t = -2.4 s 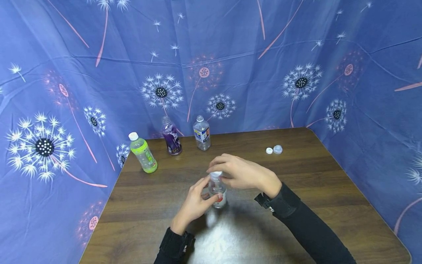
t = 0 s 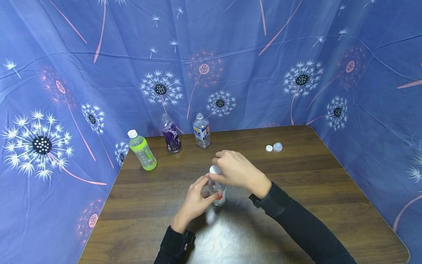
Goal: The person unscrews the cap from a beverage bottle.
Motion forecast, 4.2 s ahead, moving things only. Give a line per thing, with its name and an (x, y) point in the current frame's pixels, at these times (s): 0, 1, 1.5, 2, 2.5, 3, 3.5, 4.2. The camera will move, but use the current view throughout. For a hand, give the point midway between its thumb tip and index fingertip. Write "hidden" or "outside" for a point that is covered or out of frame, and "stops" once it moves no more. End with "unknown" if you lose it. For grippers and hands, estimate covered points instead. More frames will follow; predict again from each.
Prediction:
clear bottle with white and red fruit label: (218, 190) (217, 190) (217, 190) (218, 190) (218, 190) (202, 184) (172, 177) (140, 175)
wide white bottle cap: (215, 169) (216, 173) (215, 173) (215, 174) (214, 170) (195, 164) (161, 158) (123, 159)
left hand: (221, 187) (220, 184) (219, 184) (220, 184) (218, 184) (202, 178) (169, 172) (133, 170)
right hand: (214, 176) (214, 176) (213, 177) (213, 177) (214, 175) (227, 170) (240, 170) (254, 171)

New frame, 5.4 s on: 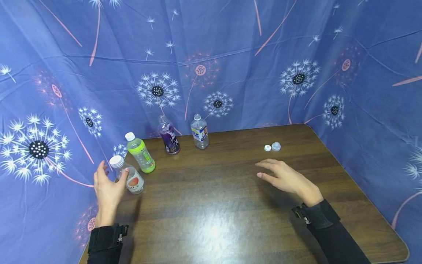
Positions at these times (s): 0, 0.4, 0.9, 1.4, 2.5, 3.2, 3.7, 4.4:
bottle with purple label: (169, 136) (169, 136) (169, 136) (169, 136) (170, 137) (173, 142) (187, 159) (213, 183)
left hand: (112, 166) (116, 158) (147, 145) (162, 135) (164, 123) (167, 127) (185, 147) (214, 172)
right hand: (259, 171) (259, 174) (259, 176) (262, 179) (264, 183) (266, 175) (272, 161) (279, 146)

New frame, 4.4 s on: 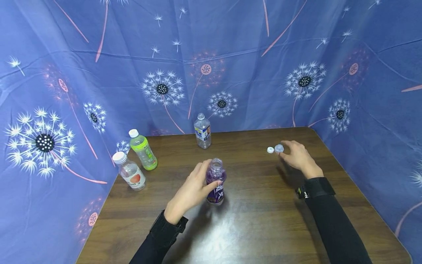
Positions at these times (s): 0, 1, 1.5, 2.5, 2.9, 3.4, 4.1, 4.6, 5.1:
bottle with purple label: (216, 183) (224, 190) stops
translucent bluish bottle cap: (279, 149) (280, 149) (280, 151) (279, 145) (264, 146) (242, 156) (221, 170) stops
left hand: (217, 172) (225, 182) stops
right hand: (283, 148) (283, 149) (283, 150) (279, 142) (266, 142) (243, 154) (219, 169) (219, 171) (219, 173)

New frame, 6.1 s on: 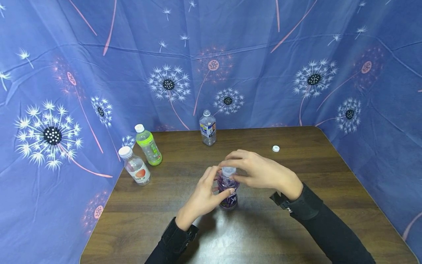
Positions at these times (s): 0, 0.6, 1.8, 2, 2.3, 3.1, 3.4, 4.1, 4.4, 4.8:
bottle with purple label: (228, 188) (227, 189) (228, 188) (227, 189) (227, 189) (228, 190) (228, 190) (201, 183) (185, 181) (164, 180)
translucent bluish bottle cap: (228, 170) (228, 170) (228, 172) (228, 172) (228, 172) (228, 172) (227, 169) (195, 161) (176, 160) (151, 160)
left hand: (231, 181) (231, 182) (231, 182) (231, 182) (231, 182) (231, 183) (229, 181) (199, 172) (180, 172) (155, 172)
right hand: (227, 174) (225, 174) (227, 174) (227, 175) (228, 175) (227, 175) (228, 170) (241, 166) (244, 167) (250, 168)

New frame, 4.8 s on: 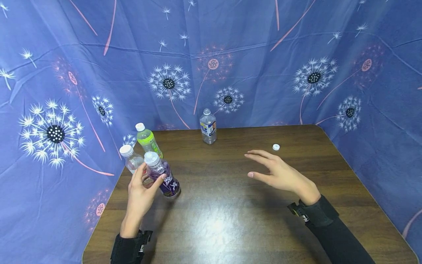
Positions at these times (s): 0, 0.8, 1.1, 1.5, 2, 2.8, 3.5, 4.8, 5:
bottle with purple label: (164, 177) (128, 182) stops
translucent bluish bottle cap: (152, 158) (110, 163) (107, 162) (112, 162) stops
left hand: (156, 170) (116, 173) (112, 172) (114, 173) (104, 170) (169, 155) (200, 138) (204, 125) (206, 123)
right hand: (249, 166) (261, 169) (263, 170) (263, 170) (263, 171) (261, 174) (262, 178) (264, 182) (264, 182)

